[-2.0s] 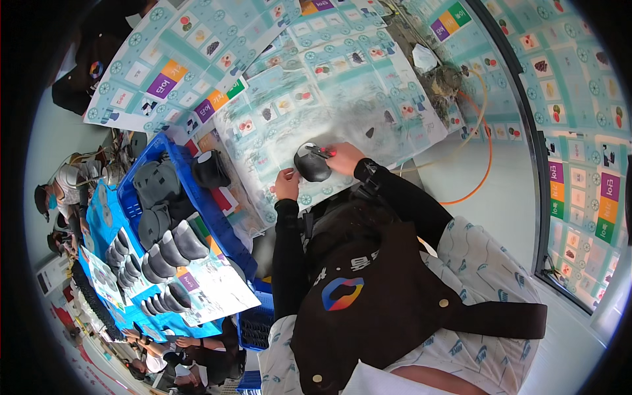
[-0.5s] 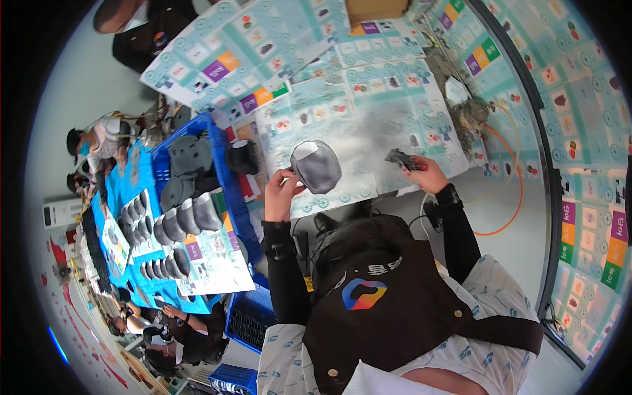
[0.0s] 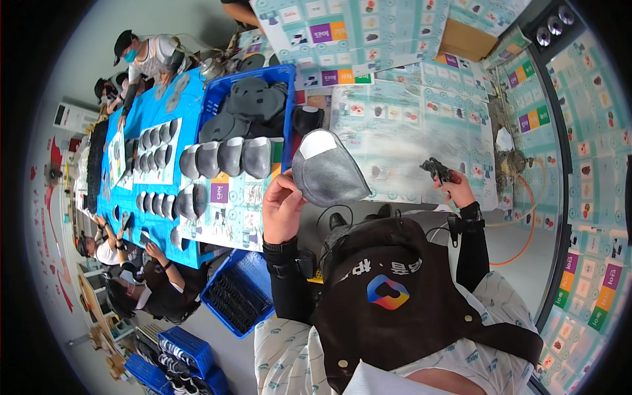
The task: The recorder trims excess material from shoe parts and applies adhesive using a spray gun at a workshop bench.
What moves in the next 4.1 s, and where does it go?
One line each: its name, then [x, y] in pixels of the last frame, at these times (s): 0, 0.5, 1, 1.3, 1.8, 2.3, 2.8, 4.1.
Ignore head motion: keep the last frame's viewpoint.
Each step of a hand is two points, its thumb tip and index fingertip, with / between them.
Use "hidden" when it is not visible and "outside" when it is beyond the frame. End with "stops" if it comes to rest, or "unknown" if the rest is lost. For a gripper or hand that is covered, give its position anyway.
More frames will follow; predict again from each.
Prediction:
spray gun with hoses: [437, 171] [431, 174] [429, 177] [435, 179] [431, 182] [432, 193] [455, 222] [450, 182]
black curved shoe part: [328, 171] [286, 192] [278, 188] [255, 197] [211, 198] [204, 205] stops
black curved shoe part: [308, 118] [308, 118] [308, 118] [308, 118] [308, 118] [302, 122] [309, 120] [378, 164]
left hand: [298, 189]/[294, 191] [255, 210]/[259, 206] [251, 201]/[251, 201] [236, 205]/[236, 194] [195, 196]/[197, 186] [309, 138]/[300, 132] [306, 118]/[296, 125] [371, 160]/[364, 162]
right hand: [444, 184]/[438, 176] [436, 186]/[430, 178] [434, 190]/[428, 181] [439, 191]/[433, 183] [438, 194]/[431, 186] [437, 205]/[433, 198] [459, 236]/[455, 225] [452, 191]/[451, 187]

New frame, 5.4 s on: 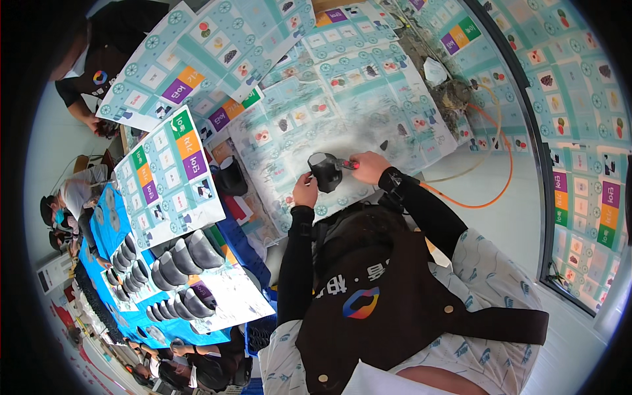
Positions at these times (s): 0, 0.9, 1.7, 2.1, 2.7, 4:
spray gun with hoses: [342, 163] [348, 172] [350, 182] [334, 163] [337, 175] [364, 163]
black curved shoe part: [325, 172] [325, 172] [326, 171] [322, 172] [322, 172] [213, 294]
left hand: [314, 175]/[310, 171] [310, 176]/[306, 169] [316, 172]/[307, 169] [297, 178]/[292, 175] [292, 179]/[291, 179] [202, 298]/[197, 294]
right hand: [355, 168]/[353, 162] [355, 174]/[354, 173] [361, 184]/[358, 181] [342, 168]/[339, 163] [346, 178]/[339, 174] [378, 174]/[368, 169]

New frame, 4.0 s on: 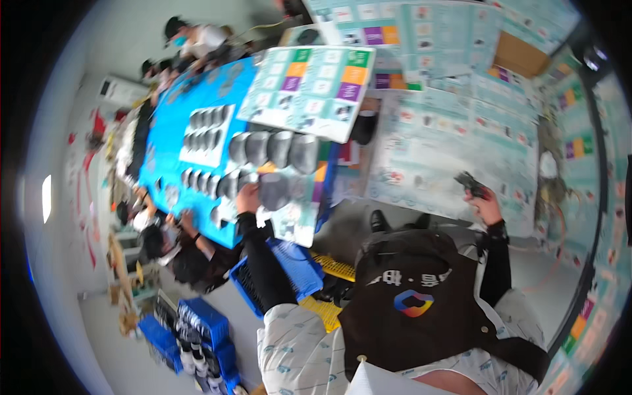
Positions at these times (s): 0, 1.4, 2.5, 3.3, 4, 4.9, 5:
spray gun with hoses: [471, 185] [476, 200] [459, 182] [460, 188] [463, 193] [453, 188] [457, 190]
black curved shoe part: [364, 125] [424, 169] [435, 184] stops
left hand: [258, 188]/[257, 183] [413, 174]/[407, 168] [424, 184]/[423, 177] [426, 182]/[424, 176] [429, 183]/[425, 177] [422, 179]/[418, 178] [422, 180]/[419, 180]
right hand: [475, 199]/[471, 192] [481, 209]/[481, 204] [466, 187]/[465, 187] [465, 195]/[463, 188] [469, 200]/[467, 193] [457, 195]/[457, 188] [461, 197]/[461, 189]

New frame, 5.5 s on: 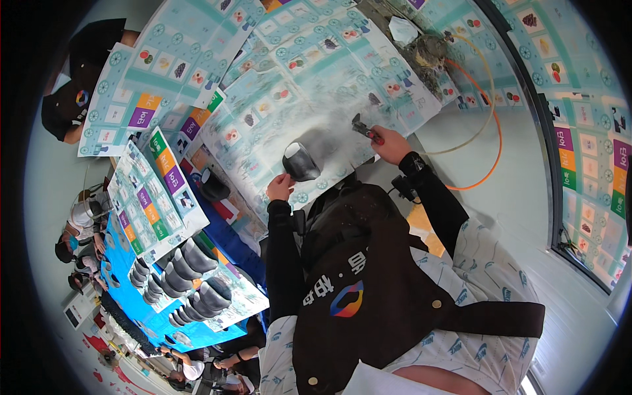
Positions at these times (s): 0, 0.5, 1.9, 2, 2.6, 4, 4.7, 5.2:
spray gun with hoses: [365, 129] [382, 102] [409, 115] [409, 115] [409, 115] [393, 103] [351, 144] [319, 153]
black curved shoe part: [301, 161] [302, 159] [312, 153] [313, 152] [316, 154] [312, 156] [308, 161] [308, 161]
left hand: [289, 171]/[289, 171] [279, 175]/[282, 175] [268, 167]/[273, 156] [268, 166]/[273, 155] [273, 161]/[284, 163] [295, 159]/[293, 158] [282, 174]/[281, 169] [279, 177]/[278, 171]
right hand: [375, 140]/[374, 133] [376, 114]/[376, 99] [311, 144]/[305, 125] [310, 146]/[305, 123] [309, 147]/[308, 122] [401, 113]/[404, 96] [356, 150]/[352, 140] [327, 155]/[323, 152]

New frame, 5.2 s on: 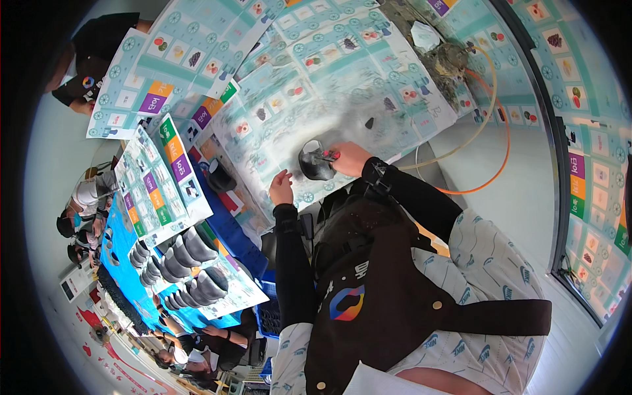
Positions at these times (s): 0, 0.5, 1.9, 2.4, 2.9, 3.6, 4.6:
spray gun with hoses: [327, 155] [324, 154] [361, 127] [382, 127] [375, 126] [411, 158] [368, 150]
black curved shoe part: [316, 161] [316, 161] [231, 278] [222, 279] [226, 272] stops
black curved shoe part: [220, 176] [220, 176] [220, 176] [220, 176] [220, 176] [227, 161] [306, 158]
left hand: [285, 174]/[285, 168] [285, 170]/[285, 165] [224, 284]/[219, 282] [215, 282]/[210, 276] [220, 282]/[211, 275] [232, 159]/[218, 172] [299, 158]/[297, 163]
right hand: [335, 157]/[332, 154] [333, 158]/[329, 156] [365, 141]/[353, 135] [385, 146]/[380, 136] [378, 146]/[366, 137] [413, 181]/[403, 165] [376, 161]/[374, 155]

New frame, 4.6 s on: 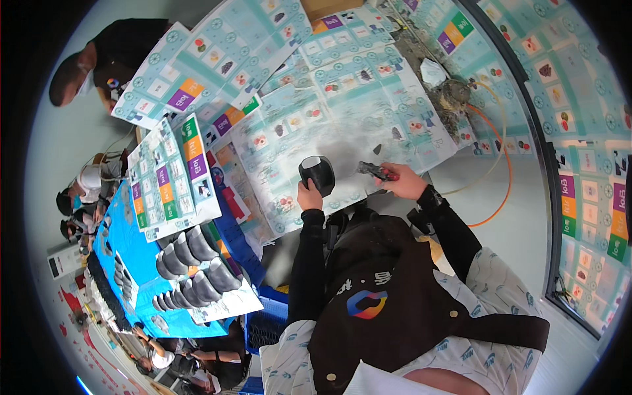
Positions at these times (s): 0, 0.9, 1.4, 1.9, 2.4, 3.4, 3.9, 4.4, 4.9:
spray gun with hoses: [375, 172] [338, 163] [350, 169] [348, 175] [347, 187] [332, 173] [335, 177] [356, 170] [425, 128]
black curved shoe part: [317, 175] [324, 175] [325, 175] [325, 175] [324, 175] [320, 177] [320, 177] [319, 175] [274, 231]
left hand: [310, 175]/[307, 180] [316, 180]/[314, 176] [317, 179]/[315, 175] [314, 179]/[311, 173] [317, 179]/[311, 172] [298, 187]/[294, 183] [291, 189]/[291, 187] [304, 182]/[303, 184] [280, 227]/[278, 224]
right hand: [382, 181]/[380, 175] [346, 168]/[345, 162] [357, 171]/[357, 167] [355, 179]/[352, 173] [356, 187]/[353, 180] [338, 177]/[336, 168] [340, 180]/[339, 177] [364, 173]/[361, 168] [427, 138]/[429, 123]

